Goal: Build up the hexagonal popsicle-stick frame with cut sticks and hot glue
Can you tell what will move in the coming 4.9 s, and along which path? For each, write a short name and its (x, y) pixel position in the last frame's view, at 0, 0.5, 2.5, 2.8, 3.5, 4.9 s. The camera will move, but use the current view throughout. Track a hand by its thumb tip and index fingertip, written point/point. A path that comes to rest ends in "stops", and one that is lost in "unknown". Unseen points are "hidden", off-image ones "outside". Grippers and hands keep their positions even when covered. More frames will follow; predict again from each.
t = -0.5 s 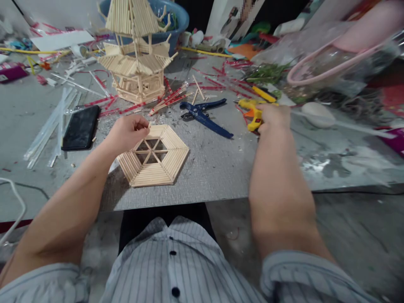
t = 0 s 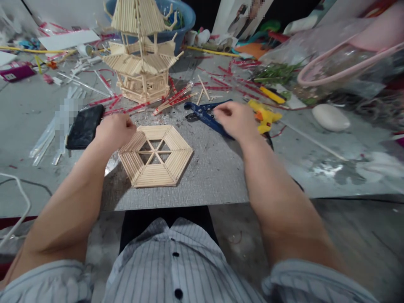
hexagonal wooden stick frame: (155, 152) (161, 155) (164, 151) stops
right hand: (217, 113)/(214, 111) (185, 142)/(182, 139) (188, 142)/(191, 142) (190, 133)/(192, 133) (153, 141)/(155, 144) (213, 124)/(222, 125)

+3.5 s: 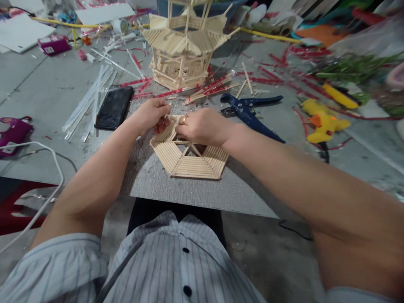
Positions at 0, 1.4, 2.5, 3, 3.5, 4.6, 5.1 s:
blue cutting pliers: (245, 109) (245, 109) (245, 109) (245, 109) (245, 109) (247, 107) (324, 49)
short wooden stick piece: hidden (185, 113) (201, 153) (201, 153) (201, 154) (198, 154) (203, 133)
left hand: (169, 110)/(171, 114) (182, 116)/(182, 119) (195, 151)/(196, 154) (194, 153)/(197, 156) (194, 152)/(197, 157) (193, 155)/(191, 158) (201, 133)/(197, 135)
right hand: (181, 130)/(181, 133) (254, 119)/(265, 122) (248, 125)/(255, 123) (248, 125)/(255, 122) (248, 125)/(255, 123) (247, 121)/(252, 121) (274, 94)/(280, 95)

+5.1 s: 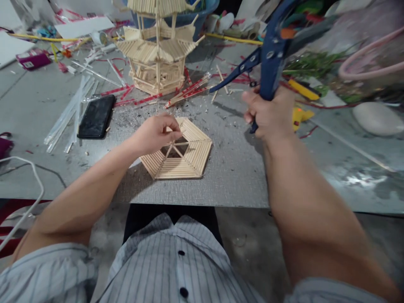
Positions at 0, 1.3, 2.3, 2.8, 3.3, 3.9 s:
blue cutting pliers: (270, 56) (220, 96) (194, 120) stops
short wooden stick piece: (182, 136) (170, 109) (168, 118) hidden hidden hidden
left hand: (179, 135)/(177, 138) (175, 115)/(170, 119) (175, 123)/(169, 130) (177, 123)/(170, 130) (172, 124)/(171, 129) (174, 122)/(172, 129)
right hand: (240, 95)/(245, 96) (214, 122)/(213, 98) (202, 135)/(194, 115) (202, 135)/(195, 116) (201, 137)/(194, 118) (202, 135)/(197, 121)

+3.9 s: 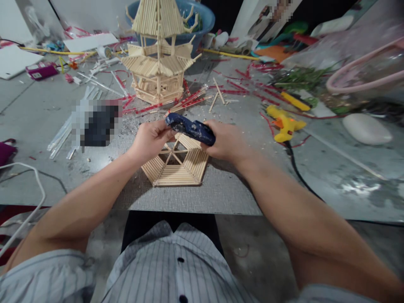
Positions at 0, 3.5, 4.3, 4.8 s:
blue cutting pliers: (191, 129) (191, 128) (206, 113) (191, 129)
right hand: (202, 143)/(197, 130) (202, 143)/(198, 129) (209, 133)/(208, 111) (201, 143)/(196, 122)

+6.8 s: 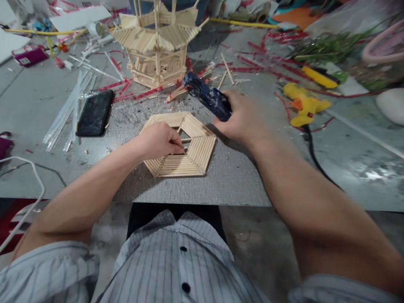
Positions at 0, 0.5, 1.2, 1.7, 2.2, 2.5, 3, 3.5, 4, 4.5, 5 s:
blue cutting pliers: (209, 96) (207, 97) (207, 99) (206, 100) (206, 100) (206, 99) (206, 100) (206, 100) (205, 104) (196, 116) (196, 117)
short wooden stick piece: (184, 152) (183, 153) (182, 153) (182, 153) (182, 153) (182, 153) (181, 153) (182, 153) (179, 119) (174, 117) (174, 118)
left hand: (180, 150)/(181, 152) (179, 152)/(179, 154) (179, 152)/(177, 156) (178, 153)/(176, 157) (178, 153)/(175, 155) (179, 153)/(174, 157) (178, 153)/(172, 157) (181, 153)/(173, 155) (179, 120)/(175, 129) (176, 114)/(167, 121) (171, 119)/(165, 123)
right hand: (213, 119)/(212, 96) (210, 119)/(212, 97) (212, 119)/(212, 98) (211, 120)/(210, 97) (210, 122)/(211, 98) (209, 121)/(209, 99) (209, 121)/(210, 99) (211, 122)/(210, 98) (211, 125)/(205, 98) (206, 130)/(196, 107) (207, 132)/(195, 111)

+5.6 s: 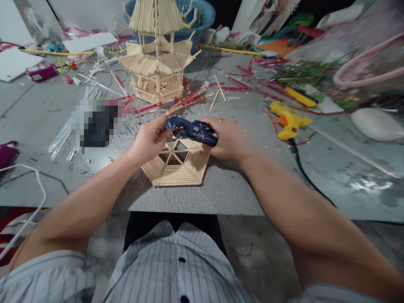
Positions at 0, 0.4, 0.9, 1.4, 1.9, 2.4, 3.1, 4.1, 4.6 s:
blue cutting pliers: (193, 130) (192, 131) (192, 130) (192, 130) (205, 113) (197, 122) (191, 130) stops
left hand: (170, 133)/(166, 136) (171, 133)/(170, 139) (170, 132)/(170, 140) (171, 131)/(170, 140) (179, 131)/(176, 140) (178, 134)/(177, 137) (176, 129)/(170, 138) (172, 131)/(172, 133) (175, 131)/(170, 136)
right hand: (203, 144)/(194, 125) (202, 144)/(194, 128) (202, 145)/(196, 129) (203, 144)/(199, 131) (208, 134)/(205, 111) (205, 138)/(199, 116) (203, 142)/(195, 119) (203, 143)/(195, 126) (202, 143)/(195, 125)

